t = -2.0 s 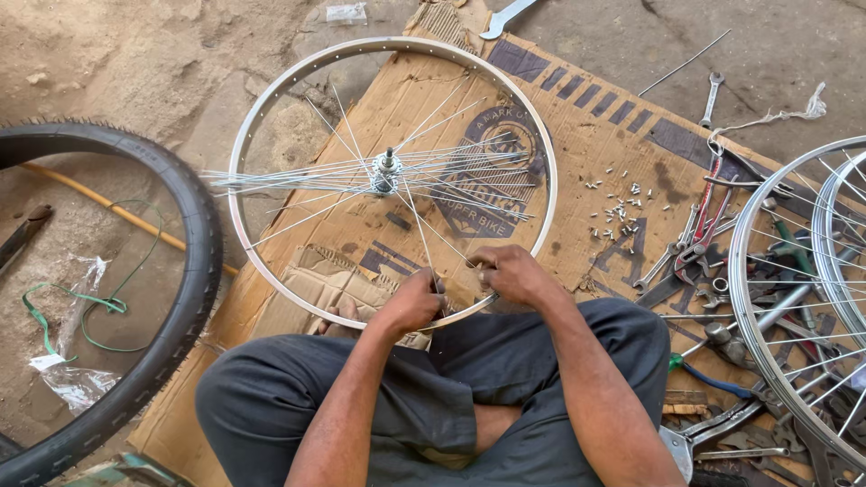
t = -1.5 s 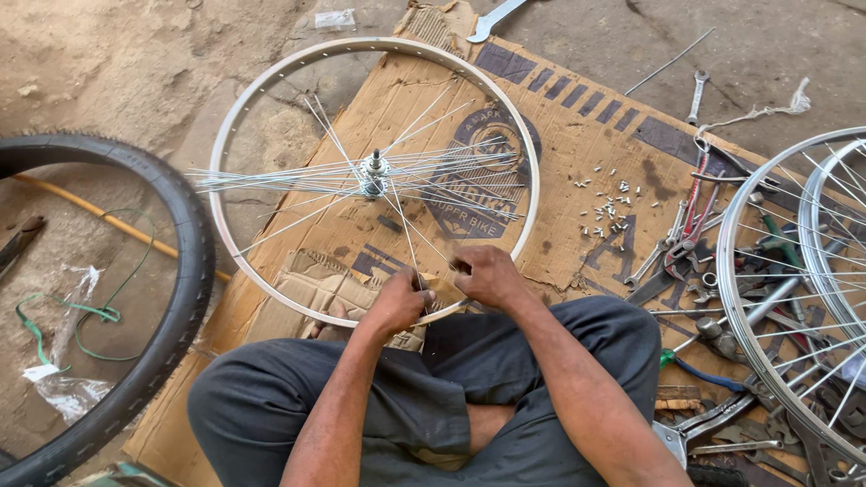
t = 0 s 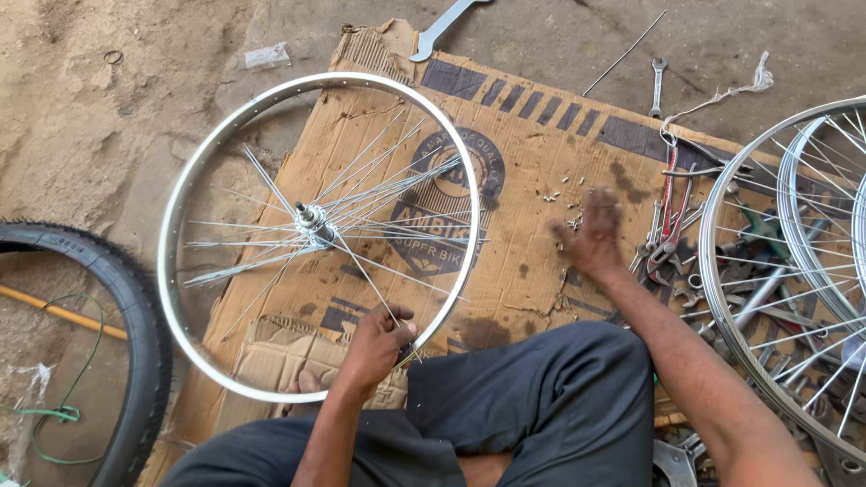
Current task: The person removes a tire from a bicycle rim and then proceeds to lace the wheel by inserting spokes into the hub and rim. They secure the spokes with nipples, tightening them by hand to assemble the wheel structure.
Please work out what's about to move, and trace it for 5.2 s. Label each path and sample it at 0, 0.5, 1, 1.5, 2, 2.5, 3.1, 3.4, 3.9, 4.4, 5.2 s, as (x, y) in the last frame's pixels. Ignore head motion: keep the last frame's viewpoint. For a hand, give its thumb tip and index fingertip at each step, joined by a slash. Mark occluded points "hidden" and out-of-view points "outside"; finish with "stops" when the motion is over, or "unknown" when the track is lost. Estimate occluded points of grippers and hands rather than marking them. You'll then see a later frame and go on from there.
silver bicycle rim with hub and spokes: (318, 233) (322, 235) (318, 234) (315, 233) (314, 228) (309, 229) stops
handful of small silver spoke nipples: (568, 208) (566, 219) (564, 230) (576, 240) (587, 249) (532, 305) (439, 370) (442, 368) (436, 362) (437, 363) (434, 356)
left hand: (415, 327)/(413, 317) (416, 326)/(414, 314) (414, 325)/(404, 319) (408, 321)/(400, 314) (406, 317)/(392, 303) (408, 324)/(404, 319) (412, 317)/(409, 306) stops
right hand: (553, 229)/(591, 184) (554, 216)/(559, 213) (550, 235)/(559, 205) (586, 269)/(563, 239) (595, 233)/(594, 225) (555, 280)/(550, 274) (443, 342)/(443, 343) (447, 339)/(446, 340) (439, 335)/(439, 333) (440, 333)/(442, 332) (449, 325)/(434, 327)

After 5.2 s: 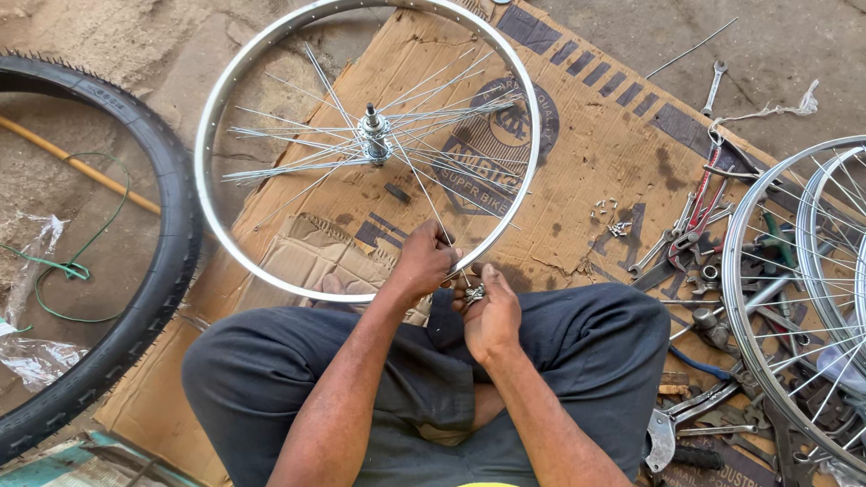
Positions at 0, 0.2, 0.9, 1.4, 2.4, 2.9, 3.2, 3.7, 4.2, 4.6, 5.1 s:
silver bicycle rim with hub and spokes: (369, 145) (371, 146) (365, 151) (359, 161) (367, 150) (365, 147) (364, 148) (363, 147) (364, 145) (365, 154) (364, 153)
handful of small silver spoke nipples: (475, 292) (475, 297) (475, 303) (499, 281) hidden hidden hidden hidden (470, 288) (474, 299) (483, 290)
left hand: (460, 251)/(452, 244) (460, 251)/(452, 246) (449, 244)/(436, 238) (474, 302)/(452, 266) (452, 271)/(456, 257) (454, 277)/(455, 259) (454, 276)/(456, 259) (459, 279)/(454, 263) (466, 281)/(459, 261) (467, 274)/(465, 253) (457, 282)/(457, 257)
right hand: (491, 267)/(474, 268) (495, 264)/(476, 267) (492, 265)/(469, 272) (508, 271)/(507, 259) (480, 281)/(479, 274) (479, 279)/(478, 271) (477, 277)/(476, 270) (478, 271)/(487, 255) (480, 264)/(480, 252) (487, 268)/(474, 254) (500, 258)/(487, 248)

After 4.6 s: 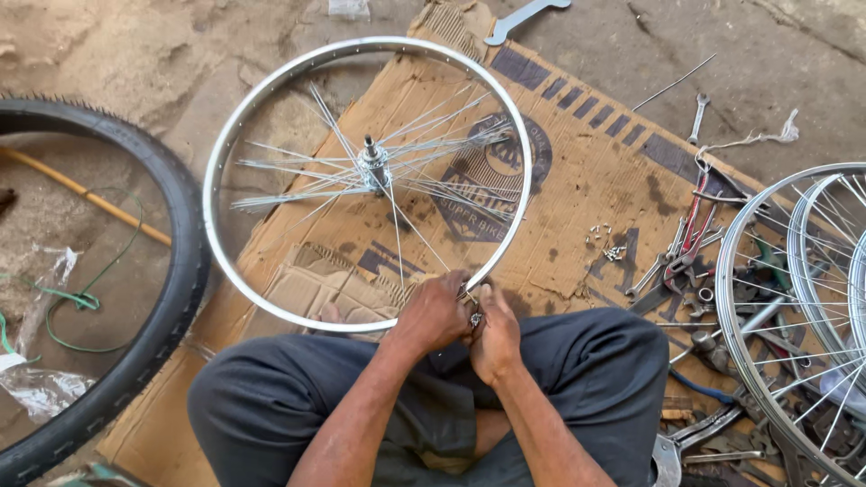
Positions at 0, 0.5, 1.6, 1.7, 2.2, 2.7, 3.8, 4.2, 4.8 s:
handful of small silver spoke nipples: (475, 319) (484, 310) (555, 286) (556, 279) hidden hidden (514, 285) (512, 286) hidden
left hand: (468, 294)/(466, 274) (459, 302)/(458, 278) (395, 338)/(393, 334) (396, 338)/(394, 336) (427, 207)/(409, 176) (414, 190)/(407, 194) (412, 188)/(413, 182) (423, 191)/(422, 177) (444, 225)/(434, 208)
right hand: (488, 288)/(475, 274) (500, 279)/(487, 269) (567, 265)/(565, 257) (569, 262)/(568, 253) (515, 255)/(518, 252) (492, 253)/(495, 252) (519, 259)/(523, 260) (519, 259)/(522, 260) (508, 257)/(514, 257)

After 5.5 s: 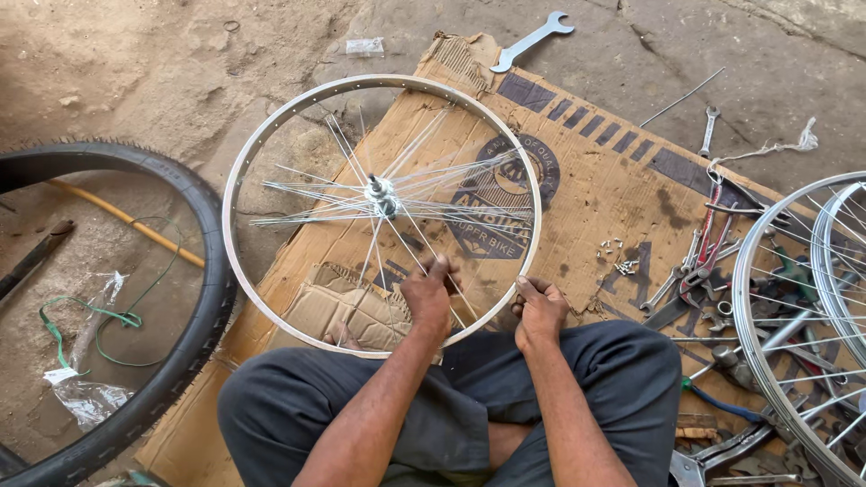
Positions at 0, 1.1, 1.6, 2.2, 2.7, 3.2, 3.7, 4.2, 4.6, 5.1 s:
handful of small silver spoke nipples: hidden (510, 325) (481, 354) hidden hidden (472, 352) (462, 357) (470, 349) (469, 351) (503, 334)
left hand: (444, 256)/(447, 258) (459, 298)/(456, 312) (461, 301)/(452, 302) (460, 294)/(455, 302) (461, 294)/(457, 304) (461, 295)/(457, 305) (462, 298)/(457, 306) (460, 296)/(455, 306) (458, 295)/(454, 302) (441, 300)/(445, 291)
right hand: (521, 278)/(527, 281) (509, 298)/(509, 297) (475, 334)/(478, 329) (468, 335)/(471, 328) (466, 335)/(471, 329) (479, 323)/(477, 315) (477, 324)/(462, 329) (483, 319)/(473, 321) (473, 320)/(465, 322) (505, 318)/(507, 307)

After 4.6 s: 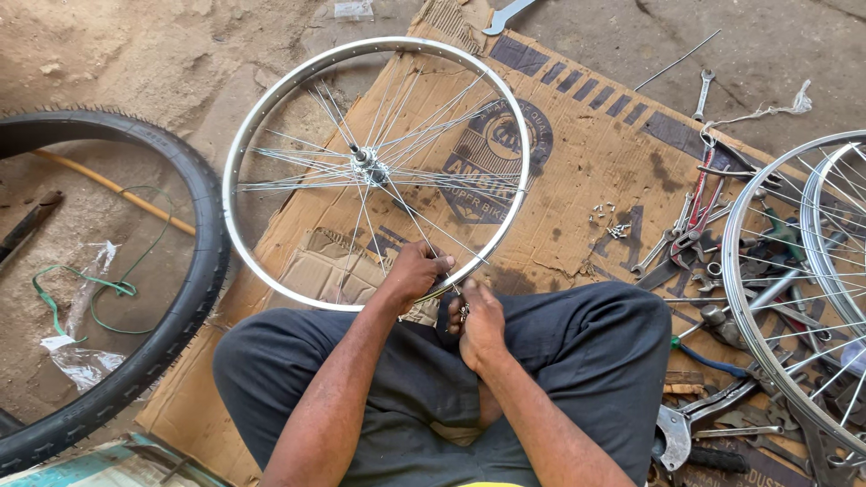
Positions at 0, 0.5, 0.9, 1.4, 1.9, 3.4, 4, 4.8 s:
handful of small silver spoke nipples: (463, 311) (496, 295) (525, 291) (516, 291) (510, 288) hidden hidden hidden
left hand: (452, 257)/(448, 264) (435, 262)/(439, 254) (416, 268)/(412, 265) (447, 265)/(431, 279) (480, 264)/(473, 268) (471, 264)/(468, 270) stops
right hand: (467, 281)/(459, 284) (499, 279)/(501, 269) (534, 266)/(533, 263) (522, 265)/(521, 266) (512, 263)/(513, 262) (483, 292)/(485, 288) (481, 283)/(486, 276) (483, 286)/(492, 272)

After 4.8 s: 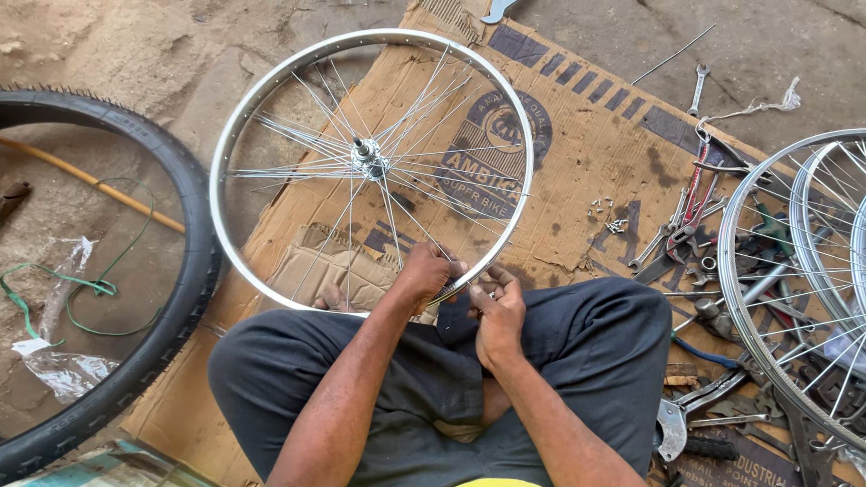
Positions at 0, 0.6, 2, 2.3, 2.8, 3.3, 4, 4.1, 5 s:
silver bicycle rim with hub and spokes: (371, 169) (371, 169) (378, 175) (386, 167) (381, 176) (373, 173) (376, 181) (375, 179) (389, 175)
handful of small silver spoke nipples: hidden (482, 307) (531, 279) (531, 275) (526, 268) (521, 261) hidden hidden hidden
left hand: (466, 262)/(460, 264) (466, 264)/(462, 270) (446, 274)/(447, 276) (419, 250)/(409, 243) (426, 177)/(426, 183) (391, 144)/(396, 143) (378, 151)/(388, 148) (375, 148)/(385, 144) (444, 214)/(447, 214)
right hand: (477, 285)/(486, 271) (495, 273)/(482, 274) (550, 252)/(538, 252) (544, 249)/(535, 246) (534, 245)/(528, 246) (532, 238)/(522, 240) (524, 240)/(514, 244) (519, 242)/(506, 243) (541, 236)/(520, 242)

